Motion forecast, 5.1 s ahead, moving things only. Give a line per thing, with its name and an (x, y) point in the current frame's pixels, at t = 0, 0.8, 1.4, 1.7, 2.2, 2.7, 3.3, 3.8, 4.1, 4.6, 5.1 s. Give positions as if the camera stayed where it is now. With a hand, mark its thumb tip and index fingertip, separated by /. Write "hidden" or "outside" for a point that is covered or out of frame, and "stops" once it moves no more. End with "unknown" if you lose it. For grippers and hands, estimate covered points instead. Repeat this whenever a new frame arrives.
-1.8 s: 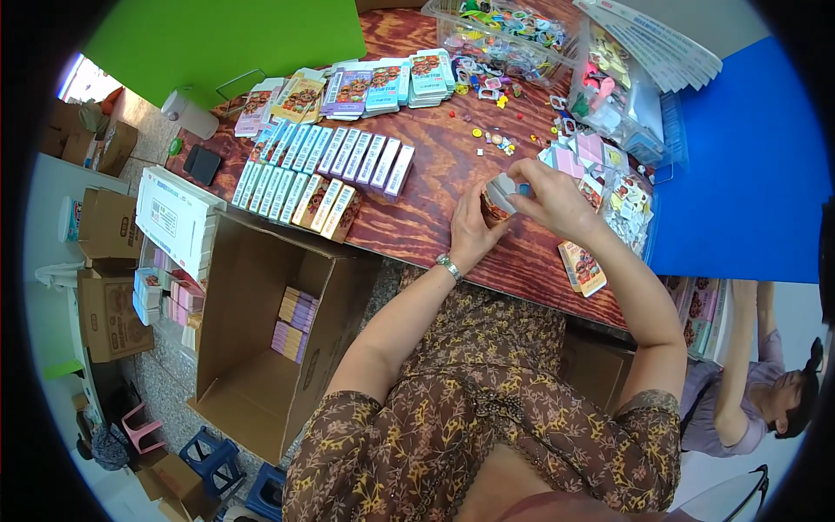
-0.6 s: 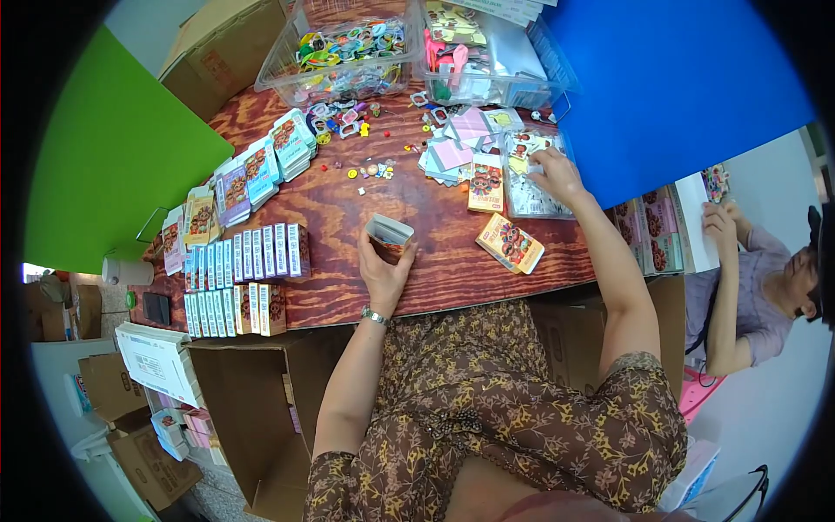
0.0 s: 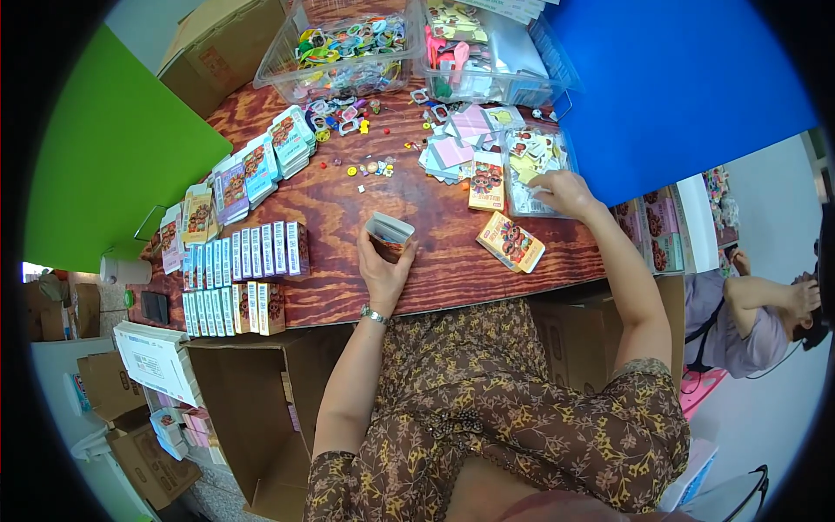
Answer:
small orange printed box: (388, 234) (400, 229) (397, 230) (397, 228) (395, 245) (393, 248) (390, 251) (394, 251) (399, 248) (369, 257) (289, 301)
small paper stickers: (538, 191) (495, 178) (409, 225) hidden hidden hidden hidden hidden hidden hidden hidden
left hand: (412, 244)/(371, 220) (418, 241)/(379, 218) (419, 241)/(366, 217) (419, 244)/(371, 220) (386, 260)/(385, 245) (386, 258)/(380, 239) (388, 260)/(375, 232) (389, 259)/(381, 239) (388, 260)/(386, 245) (365, 271)/(365, 249) (290, 297)/(280, 277)
right hand: (540, 191)/(532, 178) (479, 189)/(494, 182) (415, 233)/(406, 215) (422, 236)/(415, 219) (421, 237)/(407, 237) (413, 235)/(404, 229) (401, 247)/(390, 239) (411, 259)/(395, 252) (425, 245)/(403, 229) (447, 235)/(430, 222) (507, 262)/(503, 230)

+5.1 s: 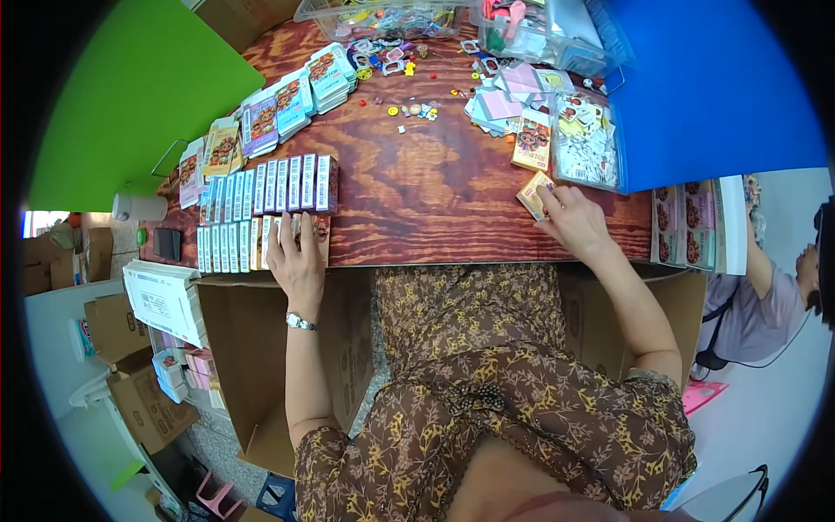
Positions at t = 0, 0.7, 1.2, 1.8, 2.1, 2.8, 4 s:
small orange printed box: (539, 197) (483, 220) (423, 186) (412, 178) (414, 181) (399, 162) (408, 175)
light blue card packet: hidden hidden (484, 110) (430, 154) (430, 162) (429, 171) hidden
left hand: (311, 236)/(304, 214) (469, 230)/(467, 184) (457, 202)/(419, 168) (452, 187)/(411, 164) (453, 192)/(413, 164) (448, 189)/(403, 162) (451, 190)/(404, 155)
right hand: (542, 225)/(543, 191) (485, 187)/(467, 195) (493, 126)/(473, 99) (462, 145)/(455, 132) (454, 158)/(443, 146) (454, 150)/(451, 139) (433, 155)/(424, 143)

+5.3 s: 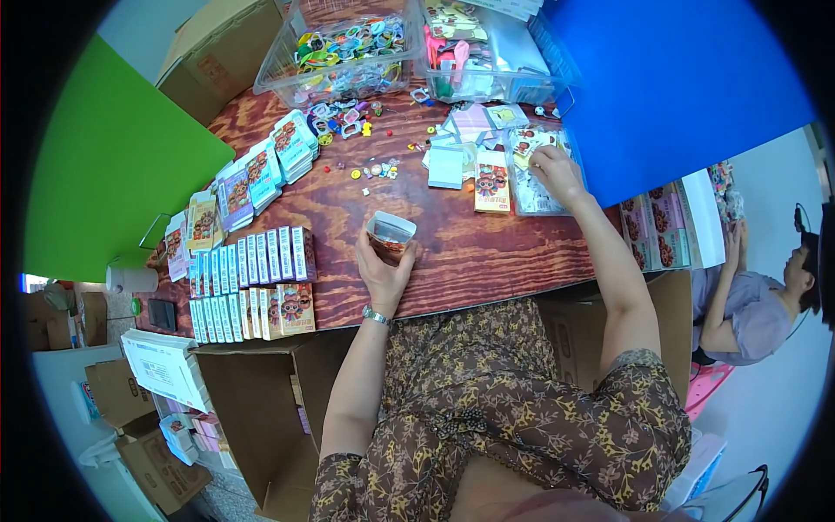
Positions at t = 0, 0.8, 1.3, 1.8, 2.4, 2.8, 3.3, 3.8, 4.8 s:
small orange printed box: (390, 236) (390, 235) (391, 235) (400, 239) (402, 235) (402, 234) (401, 237) (402, 249) (392, 255)
small paper stickers: hidden (529, 187) (541, 173) (550, 158) (405, 219) hidden hidden hidden hidden
right hand: (535, 169)/(534, 162) (529, 194)/(534, 186) (533, 183)/(538, 176) (546, 162)/(551, 162) (409, 224)/(404, 208) (432, 235)/(421, 223) (425, 247)/(414, 237) (416, 240)/(403, 235) (414, 257)/(402, 253)

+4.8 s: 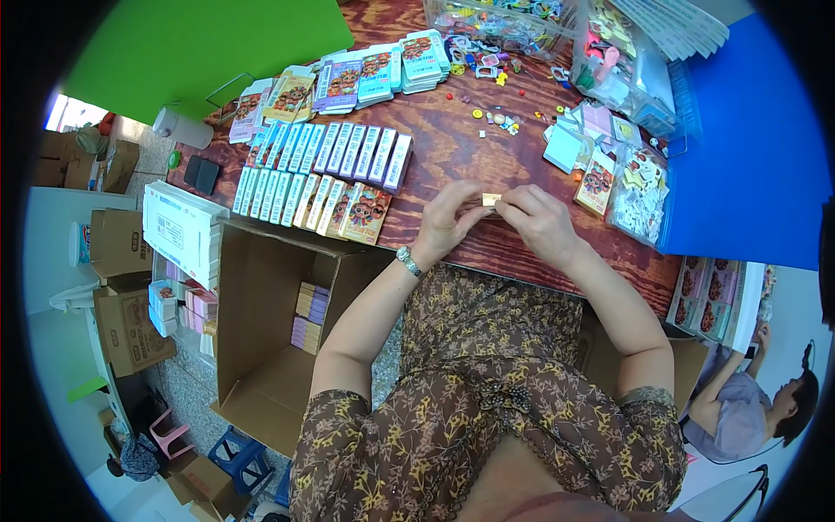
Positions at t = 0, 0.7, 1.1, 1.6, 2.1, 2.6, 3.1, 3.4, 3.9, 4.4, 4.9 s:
small orange printed box: (493, 204) (501, 205) (493, 206) (382, 214) (368, 212) (373, 221) stops
small orange printed box: (596, 183) (596, 183) (596, 183) (596, 183) (589, 184) (538, 198) (508, 211) (513, 209) (515, 193) (501, 193) (495, 194)
light blue card packet: (562, 147) (562, 147) (562, 147) (562, 147) (562, 147) (562, 147) (562, 147) (562, 146) (542, 179) (505, 186) (496, 191)
left hand: (484, 207)/(482, 193) (488, 211)/(492, 199) (488, 215)/(488, 202) (388, 220)/(398, 193) (383, 220)/(375, 185) (505, 240)/(493, 193) (518, 226)/(490, 180) (522, 226)/(494, 178) (517, 212)/(495, 167) (507, 209)/(481, 164) (509, 211)/(471, 165)
right hand: (510, 215)/(502, 206) (526, 215)/(520, 201) (517, 218)/(515, 206) (533, 214)/(528, 200) (580, 213)/(582, 154) (523, 225)/(518, 188) (550, 185)/(555, 153) (560, 161)/(569, 125) (576, 180)/(577, 168) (529, 192)/(524, 181) (501, 134)/(496, 117)

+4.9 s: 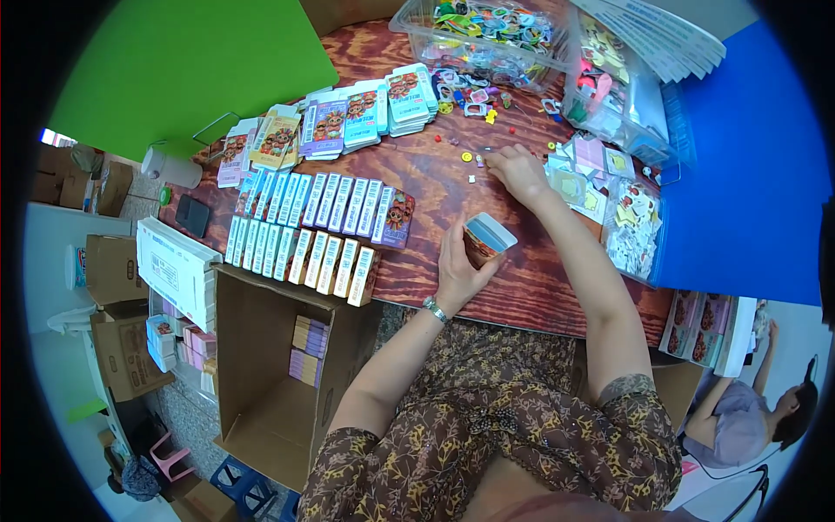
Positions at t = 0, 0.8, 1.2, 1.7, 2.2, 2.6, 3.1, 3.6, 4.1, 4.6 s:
small orange printed box: (485, 241) (495, 246) (493, 249) (491, 249) (491, 249) (491, 248) (491, 249) (491, 248) (498, 248) (498, 252)
small paper stickers: hidden hidden hidden hidden hidden hidden (616, 249) (608, 245) (631, 235) (505, 241)
left hand: (500, 256)/(461, 212) (504, 258)/(481, 221) (503, 259)/(477, 225) (504, 261)/(474, 224) (500, 258)/(476, 222) (501, 258)/(476, 223) (505, 261)/(474, 222) (503, 260)/(474, 223) (507, 260)/(482, 225) (512, 263)/(483, 224)
right hand: (491, 174)/(486, 156) (508, 246)/(498, 230) (609, 223)/(612, 208) (612, 217)/(620, 209) (628, 227)/(630, 225) (617, 234)/(625, 229) (613, 255)/(614, 244) (608, 257)/(609, 249) (622, 237)/(620, 233) (517, 255)/(515, 238)

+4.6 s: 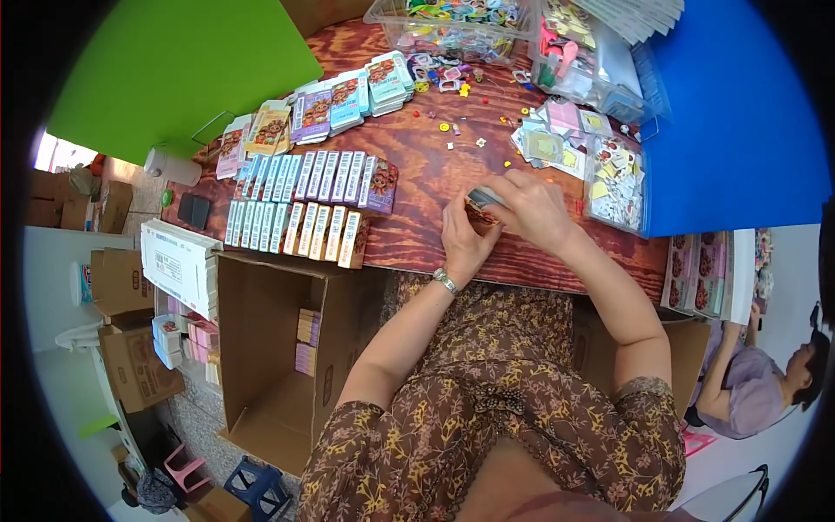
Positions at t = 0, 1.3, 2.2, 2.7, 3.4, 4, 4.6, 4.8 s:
small orange printed box: (481, 210) (478, 225) (478, 225) (473, 226) (365, 236) (362, 245) stops
left hand: (498, 223)/(464, 185) (469, 232)/(471, 221) (470, 230)/(467, 213) (475, 234)/(474, 219) (378, 240)/(373, 217) (238, 153)/(225, 151) (249, 153)/(232, 156) (247, 151)/(229, 152)
right hand: (498, 209)/(494, 192) (498, 231)/(492, 219) (493, 240)/(483, 228) (499, 239)/(484, 221) (407, 267)/(390, 243) (416, 249)/(404, 230) (418, 256)/(406, 242) (417, 256)/(407, 244)

